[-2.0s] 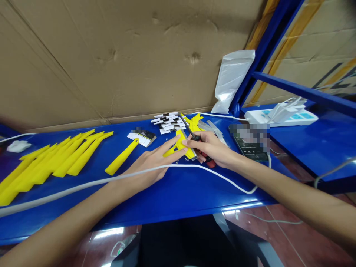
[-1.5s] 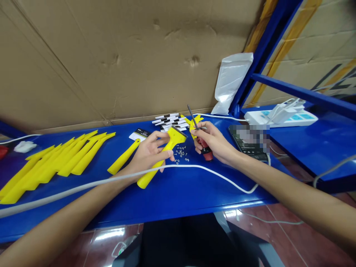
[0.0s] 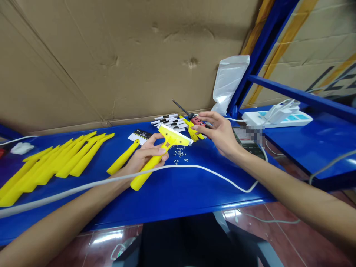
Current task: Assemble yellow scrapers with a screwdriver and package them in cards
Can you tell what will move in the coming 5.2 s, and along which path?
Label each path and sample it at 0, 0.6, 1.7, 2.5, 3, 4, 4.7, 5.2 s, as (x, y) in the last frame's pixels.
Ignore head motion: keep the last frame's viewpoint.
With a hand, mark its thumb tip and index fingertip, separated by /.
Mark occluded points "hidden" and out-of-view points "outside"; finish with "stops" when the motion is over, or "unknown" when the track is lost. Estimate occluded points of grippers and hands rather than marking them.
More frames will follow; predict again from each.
red and black screwdriver: (195, 120) (197, 117) (207, 118) (196, 125) (197, 139) (186, 132) (189, 129) (187, 132)
right hand: (192, 128)/(198, 117) (198, 119)/(200, 116) (192, 123)/(207, 134) (187, 133)/(197, 138) (185, 149)/(189, 149) (178, 142)/(180, 141) (181, 138)/(190, 141) (177, 144)/(185, 145)

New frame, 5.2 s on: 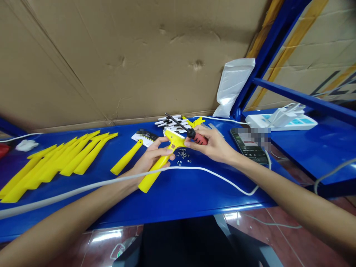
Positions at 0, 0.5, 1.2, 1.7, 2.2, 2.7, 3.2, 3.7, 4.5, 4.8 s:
yellow scraper: (162, 159) (160, 158) (155, 154) (165, 166) (166, 169) (165, 165) (163, 161) stops
red and black screwdriver: (191, 133) (201, 123) (197, 137) (188, 134) (174, 136) (193, 132) (252, 149) (248, 162) (219, 161) (220, 159)
left hand: (175, 152)/(170, 140) (170, 148)/(167, 136) (166, 145)/(163, 133) (181, 158)/(179, 149) (182, 162)/(180, 151) (178, 156)/(176, 146) (174, 153)/(173, 142) (173, 153)/(172, 143) stops
right hand: (182, 145)/(190, 146) (188, 137)/(199, 140) (190, 147)/(196, 146) (180, 143)/(188, 143) (181, 144)/(185, 144) (188, 140)/(197, 141) (260, 155)/(255, 158) (245, 165)/(237, 161) (219, 163)/(228, 171) (219, 162)/(225, 167)

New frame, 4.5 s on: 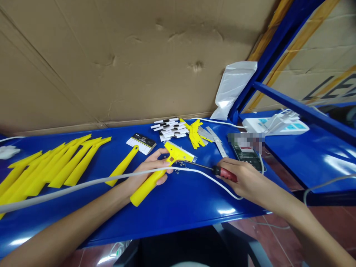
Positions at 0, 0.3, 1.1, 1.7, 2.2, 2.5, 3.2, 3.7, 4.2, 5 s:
red and black screwdriver: (217, 171) (218, 168) (177, 139) (180, 133) (199, 111) (196, 112) (207, 120) (218, 117) (219, 128) (211, 136)
left hand: (172, 163)/(169, 153) (172, 164)/(169, 153) (174, 167)/(172, 156) (174, 165)/(171, 156) (169, 157)/(165, 147) (168, 159)/(164, 147) (168, 161)/(165, 148) (168, 159)/(165, 146) stops
right hand: (217, 172)/(226, 181) (217, 172)/(223, 177) (170, 152)/(179, 152) (170, 151)/(181, 148) (197, 123)/(202, 115) (205, 113)/(206, 109) (219, 109)/(222, 92) (236, 111)/(252, 83) (222, 136)/(264, 100) (209, 148)/(245, 115)

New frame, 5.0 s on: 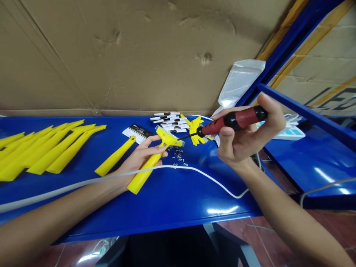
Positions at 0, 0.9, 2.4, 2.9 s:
red and black screwdriver: (219, 125) (211, 129) (207, 125) (205, 124)
right hand: (216, 138)/(262, 101) (202, 141)/(243, 104) (198, 139)/(237, 95) (192, 139)/(235, 94)

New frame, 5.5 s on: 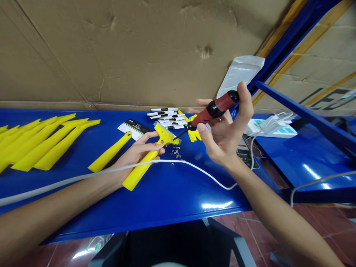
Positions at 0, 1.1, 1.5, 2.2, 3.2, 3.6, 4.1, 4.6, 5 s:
right hand: (189, 131)/(241, 84) (187, 137)/(243, 87) (188, 138)/(238, 91) (185, 139)/(236, 89) (193, 136)/(239, 86) (187, 142)/(239, 91) (188, 138)/(242, 85) (186, 142)/(242, 91) (197, 134)/(242, 90)

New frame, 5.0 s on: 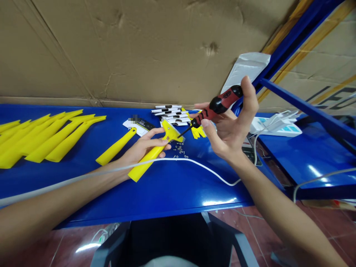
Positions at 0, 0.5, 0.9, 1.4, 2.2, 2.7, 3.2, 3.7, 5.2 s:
red and black screwdriver: (206, 115) (209, 117) (211, 119) (214, 118) (214, 118) (211, 115) (213, 117) (215, 118) (221, 107)
right hand: (202, 129)/(248, 84) (191, 136)/(248, 85) (192, 133)/(228, 85) (193, 127)/(234, 86) (205, 125)/(229, 88) (195, 126)/(214, 98) (193, 128)/(217, 107) (195, 125)/(216, 106) (213, 103)/(223, 99)

